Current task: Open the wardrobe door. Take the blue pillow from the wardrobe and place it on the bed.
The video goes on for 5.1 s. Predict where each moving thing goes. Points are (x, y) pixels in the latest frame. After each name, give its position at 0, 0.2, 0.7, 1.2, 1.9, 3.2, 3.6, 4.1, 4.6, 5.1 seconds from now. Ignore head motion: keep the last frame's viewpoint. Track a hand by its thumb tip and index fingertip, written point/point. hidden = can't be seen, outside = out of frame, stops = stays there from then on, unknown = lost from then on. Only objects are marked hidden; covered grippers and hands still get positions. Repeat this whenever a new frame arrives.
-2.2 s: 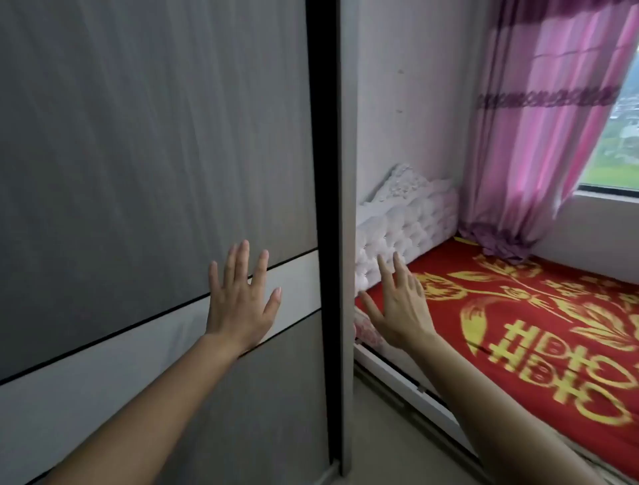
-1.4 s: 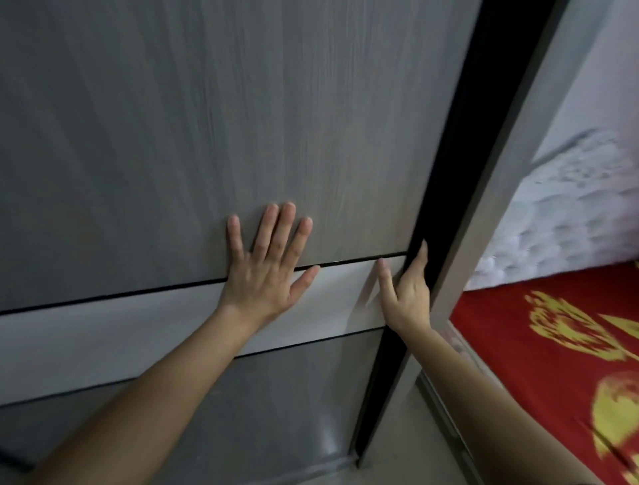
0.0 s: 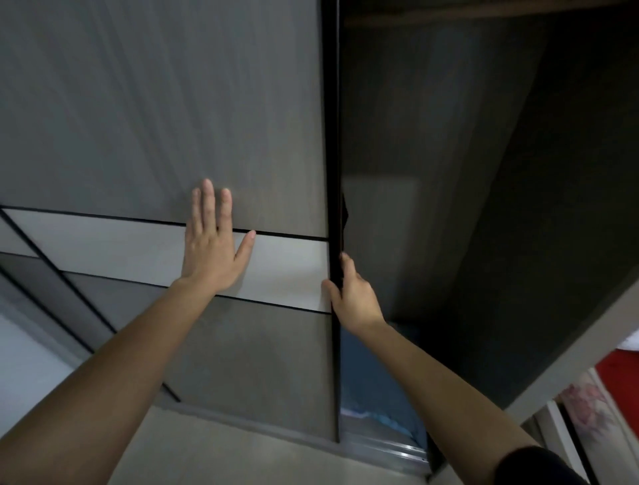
gray sliding wardrobe door with white stripe: (190, 210) (159, 209) (107, 205) (108, 206) (206, 283) hidden hidden hidden hidden hidden
blue pillow: (377, 385) (377, 385) (377, 385) (377, 385) (377, 385) (377, 385) (353, 349) (360, 342) (363, 386) (385, 436)
left hand: (251, 230)/(221, 191) (223, 226)/(190, 189) (190, 241)/(155, 199) (238, 227)/(226, 192) (369, 282)/(368, 253) (337, 381)/(339, 364) (335, 361)/(341, 352) (338, 335)/(339, 330) (347, 367)/(350, 363) (365, 389)/(369, 390)
right hand: (328, 280)/(343, 250) (296, 276)/(310, 258) (258, 306)/(256, 261) (290, 285)/(299, 259) (431, 317)/(448, 294) (369, 405)/(377, 374) (364, 395)/(378, 361) (372, 368)/(377, 347) (380, 411)/(393, 388) (396, 465)/(432, 439)

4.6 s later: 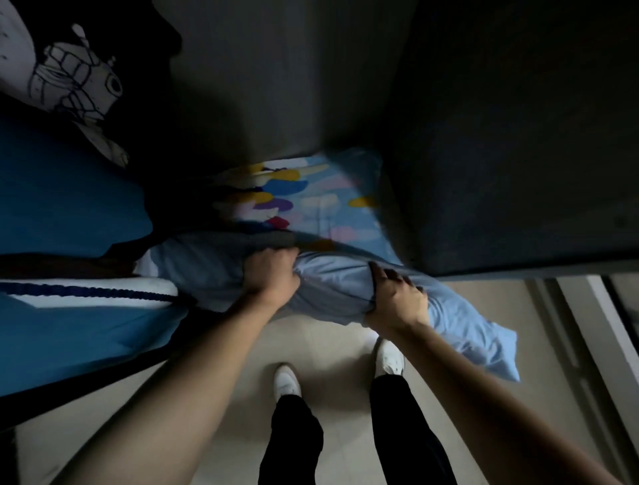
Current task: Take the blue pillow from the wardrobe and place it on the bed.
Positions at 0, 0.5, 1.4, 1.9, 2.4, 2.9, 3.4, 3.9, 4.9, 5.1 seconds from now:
blue pillow: (329, 285) (409, 377) outside outside outside outside outside outside outside outside
left hand: (291, 270)/(292, 260) (353, 360)/(360, 352) outside unknown
right hand: (367, 309)/(374, 260) (464, 470)/(510, 385) unknown

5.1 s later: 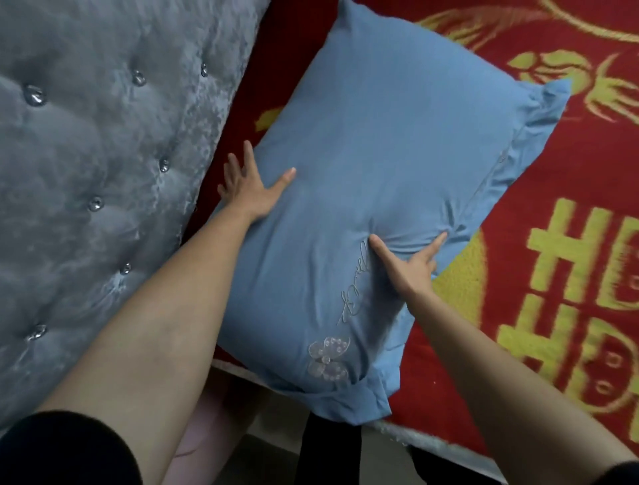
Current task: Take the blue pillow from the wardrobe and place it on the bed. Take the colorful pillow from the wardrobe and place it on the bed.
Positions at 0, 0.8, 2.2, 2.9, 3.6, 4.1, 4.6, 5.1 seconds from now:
blue pillow: (374, 190) (324, 84) (332, 134) (310, 137) stops
left hand: (292, 172)/(247, 147) (217, 26)/(205, 33) (239, 175)/(220, 157) (349, 229)/(298, 135) unknown
right hand: (372, 239)/(444, 234) (342, 109)/(399, 88) (316, 220)/(343, 186) (588, 210)/outside unknown

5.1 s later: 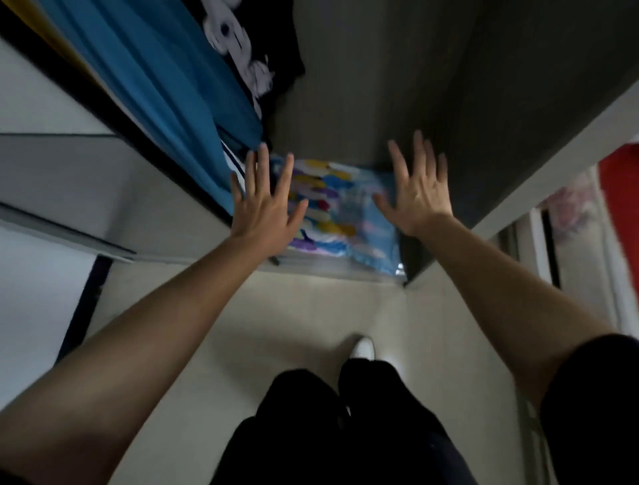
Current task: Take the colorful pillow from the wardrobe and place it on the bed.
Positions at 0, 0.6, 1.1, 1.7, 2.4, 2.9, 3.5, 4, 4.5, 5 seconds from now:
colorful feather-print pillow: (329, 212) (329, 212) (329, 212) (333, 217) (342, 273) (399, 322) outside outside outside outside
left hand: (306, 200)/(285, 156) (312, 242)/(313, 213) (314, 249)/(316, 224) (301, 216)/(313, 206) (321, 241)/(331, 239) (375, 305)/(393, 296) outside outside outside outside
right hand: (377, 195)/(397, 143) (342, 246)/(355, 221) (332, 252)/(340, 232) (337, 229)/(341, 209) (347, 280)/(357, 260) (419, 373)/(432, 341) outside unknown

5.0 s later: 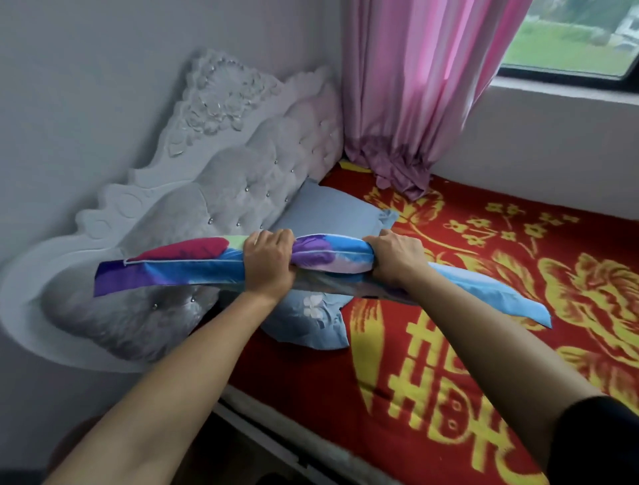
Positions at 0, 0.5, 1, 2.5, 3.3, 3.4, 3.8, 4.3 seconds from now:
colorful feather-print pillow: (324, 263) (311, 217) (310, 258) (311, 228) (306, 246) stops
left hand: (283, 263)/(286, 250) (281, 232)/(279, 215) (312, 314)/(310, 292) (284, 195)/(282, 200) (289, 247)/(278, 233) (288, 247)/(278, 234) (282, 256)/(267, 244) (266, 263)/(238, 267)
right hand: (365, 264)/(364, 246) (345, 214)/(336, 192) (338, 289)/(342, 291) (337, 229)/(348, 222) (325, 257)/(348, 259) (324, 257)/(348, 258) (324, 264)/(346, 268) (320, 278)/(343, 283)

